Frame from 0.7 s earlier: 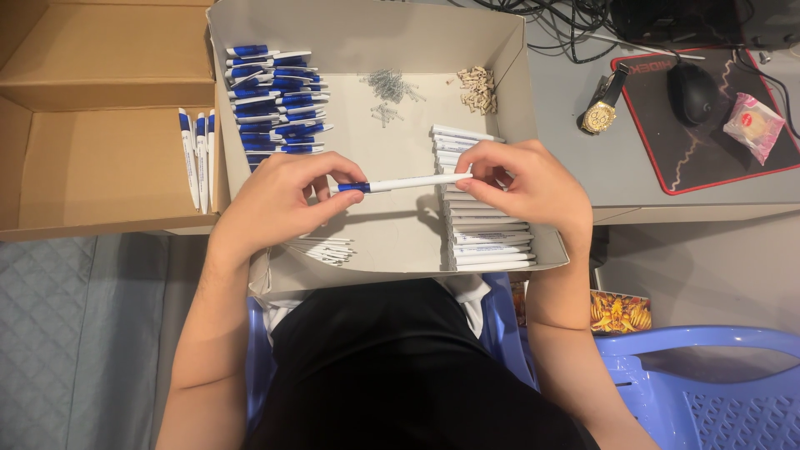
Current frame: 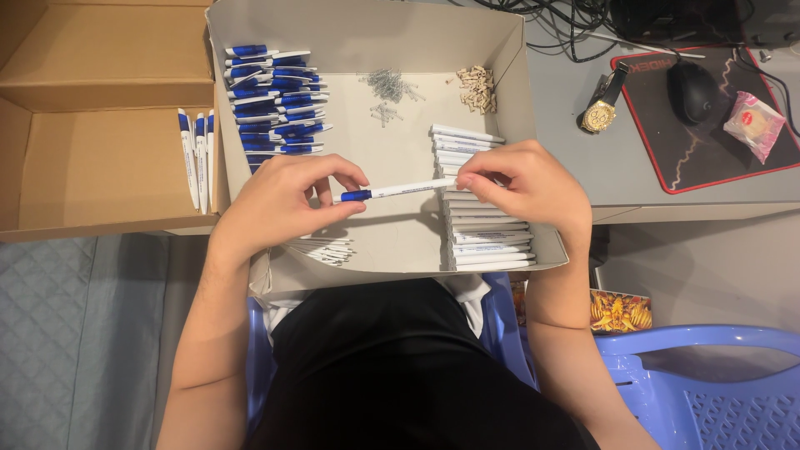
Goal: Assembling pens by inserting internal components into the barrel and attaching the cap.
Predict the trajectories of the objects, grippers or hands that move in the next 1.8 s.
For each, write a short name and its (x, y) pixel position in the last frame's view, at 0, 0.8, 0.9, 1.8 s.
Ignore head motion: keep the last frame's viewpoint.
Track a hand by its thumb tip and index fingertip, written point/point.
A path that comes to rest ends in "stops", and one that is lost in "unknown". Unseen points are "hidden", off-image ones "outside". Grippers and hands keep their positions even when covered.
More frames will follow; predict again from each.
left hand: (358, 205)/(366, 184) (333, 210)/(343, 199) (340, 213)/(351, 205) (347, 205)/(363, 209)
right hand: (464, 173)/(460, 187) (479, 192)/(472, 172) (478, 193)/(469, 178) (471, 194)/(461, 186)

